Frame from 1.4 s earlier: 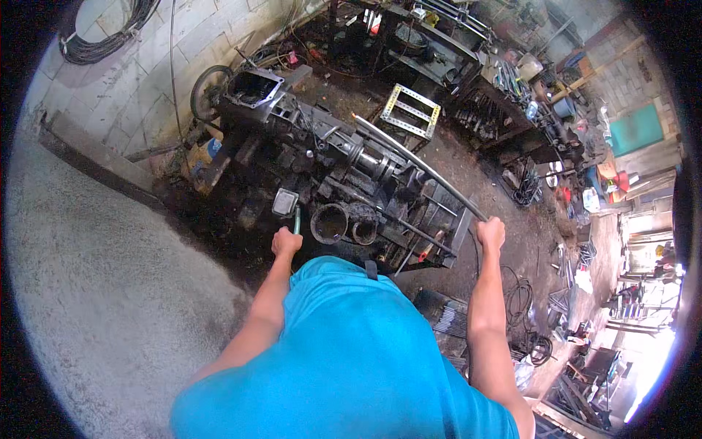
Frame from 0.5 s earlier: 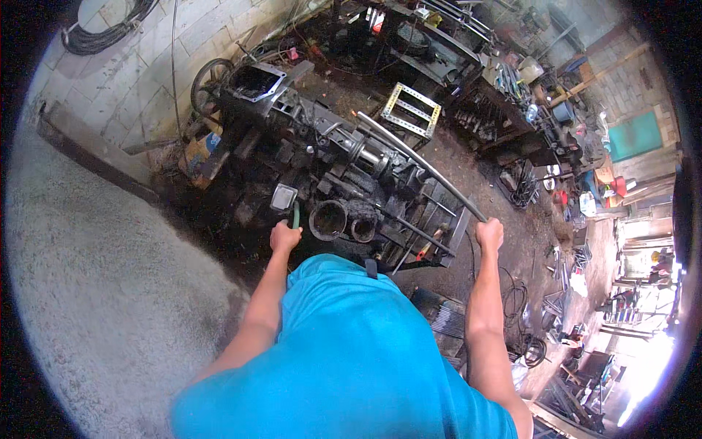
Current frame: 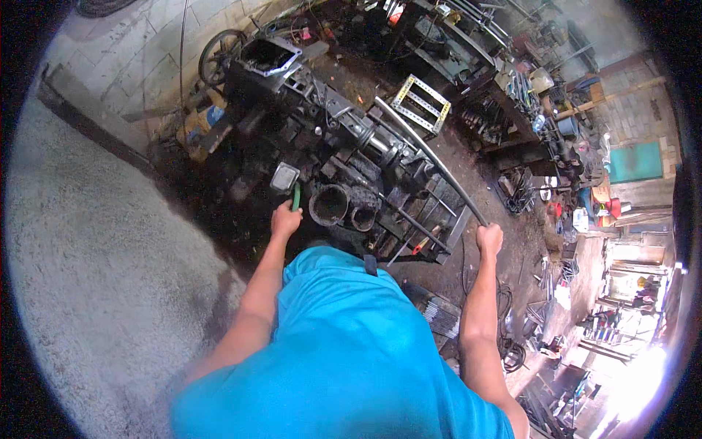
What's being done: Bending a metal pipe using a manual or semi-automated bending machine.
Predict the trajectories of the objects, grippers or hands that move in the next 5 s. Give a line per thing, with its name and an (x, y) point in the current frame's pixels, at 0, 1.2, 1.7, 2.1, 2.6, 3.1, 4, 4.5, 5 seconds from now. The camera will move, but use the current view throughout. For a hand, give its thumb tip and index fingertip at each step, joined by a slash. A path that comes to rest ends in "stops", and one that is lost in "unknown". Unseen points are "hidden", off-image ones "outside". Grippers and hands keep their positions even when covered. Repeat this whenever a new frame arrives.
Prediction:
thin metal rod: (401, 248) (401, 248) (401, 248) (401, 248) (401, 248) (401, 248) (418, 273) (373, 192) (366, 192)
right hand: (485, 227)/(487, 228) (489, 214)/(491, 211) (491, 204)/(497, 212) (493, 206)/(498, 214) (487, 204)/(492, 219) (470, 224)/(483, 209) (423, 313)/(428, 324) (380, 217)/(375, 232) (373, 213)/(366, 229)

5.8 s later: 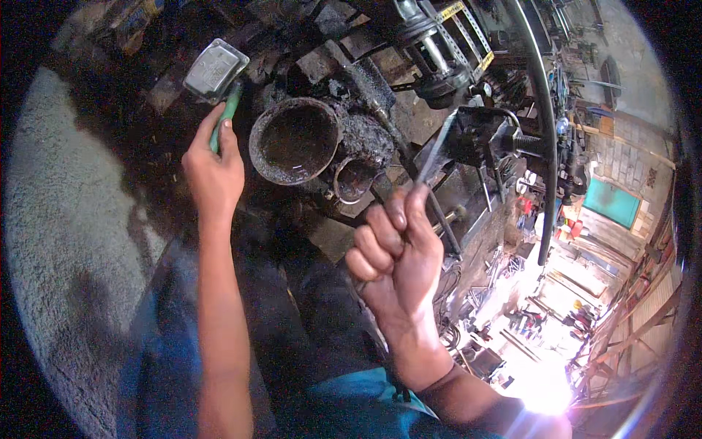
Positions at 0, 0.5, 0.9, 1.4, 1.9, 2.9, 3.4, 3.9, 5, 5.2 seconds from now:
thin metal rod: (430, 159) (382, 153) (398, 155) (416, 177) (426, 198) (467, 172) (468, 135) (483, 120) (475, 104) (464, 100)
left hand: (225, 123)/(222, 109) (227, 124)/(224, 109) (228, 123)/(225, 109) (227, 119)/(223, 105) (228, 121)/(224, 104) (221, 130)/(217, 111) (220, 139)/(217, 116) (217, 138)/(216, 114) (212, 141)/(210, 119) (214, 142)/(210, 120)
right hand: (430, 191)/(403, 227) (373, 224)/(355, 257) (408, 209)/(393, 241) (455, 184)/(462, 221) (431, 227)/(424, 263) (408, 210)/(386, 238) (411, 159)/(388, 183) (425, 142)/(401, 162) (424, 119)/(405, 136) (417, 117)/(391, 130)

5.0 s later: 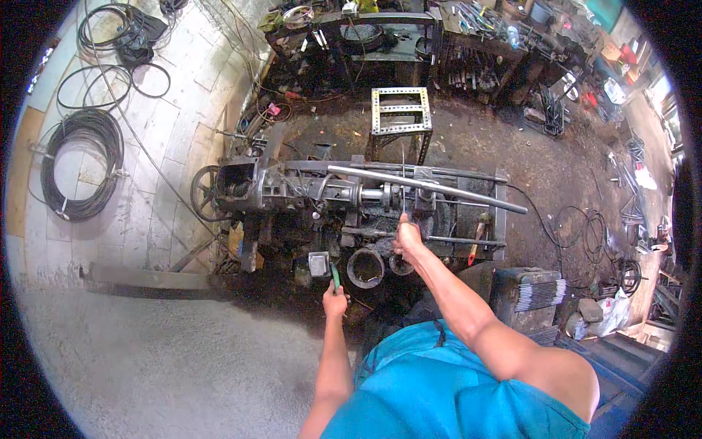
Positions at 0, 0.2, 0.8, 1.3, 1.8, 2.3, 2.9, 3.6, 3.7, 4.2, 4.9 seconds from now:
thin metal rod: (404, 192) (403, 192) (404, 191) (399, 187) (366, 228) (244, 218) (246, 208) (229, 179) (236, 175) (242, 165) (263, 171)
spoked pulley wheel: (207, 193) (207, 193) (207, 193) (207, 193) (207, 193) (208, 189) (210, 187) (204, 186) (203, 185) (207, 182) (198, 181)
left hand: (340, 287)/(334, 279) (341, 287)/(334, 280) (340, 285)/(333, 277) (339, 283)/(332, 277) (330, 276)/(331, 273) (201, 204)/(199, 199) (207, 203)/(202, 202) (204, 198)/(202, 199) (204, 196)/(202, 197) (208, 201)/(207, 202) (208, 187)/(207, 190)
right hand: (405, 212)/(401, 230) (403, 212)/(397, 230) (398, 216)/(396, 234) (404, 223)/(401, 239) (373, 257)/(379, 272) (246, 228)/(244, 235) (251, 218)/(246, 225) (236, 169)/(240, 170) (246, 160)/(250, 161) (242, 153)/(246, 152) (278, 163)/(288, 154)

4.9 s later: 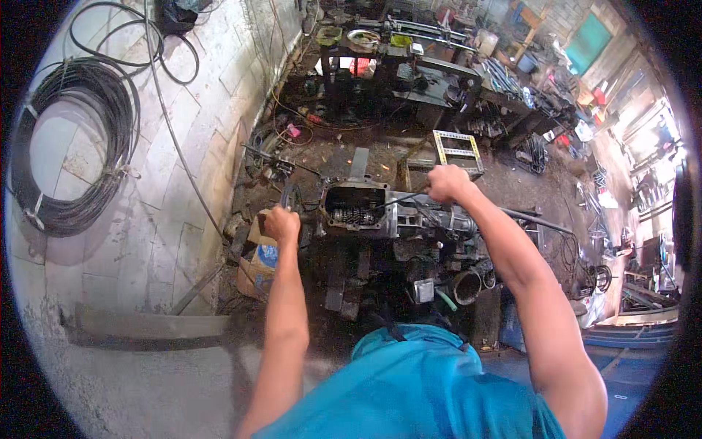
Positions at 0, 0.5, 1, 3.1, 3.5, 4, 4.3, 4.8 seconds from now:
thin metal rod: (404, 199) (415, 243) (478, 253) (517, 264) (517, 263) (524, 270) stops
spoked pulley wheel: (290, 201) (291, 200) (309, 220) stops
left hand: (290, 210)/(283, 213) (285, 215)/(276, 213) (355, 303)/(346, 303) (432, 293)/(425, 289) (438, 294)/(429, 288) stops
right hand: (435, 193)/(438, 186) (446, 263)/(448, 266) (501, 268)/(503, 275) (522, 278)/(517, 286) (521, 280)/(517, 290) (523, 272)/(521, 280) stops

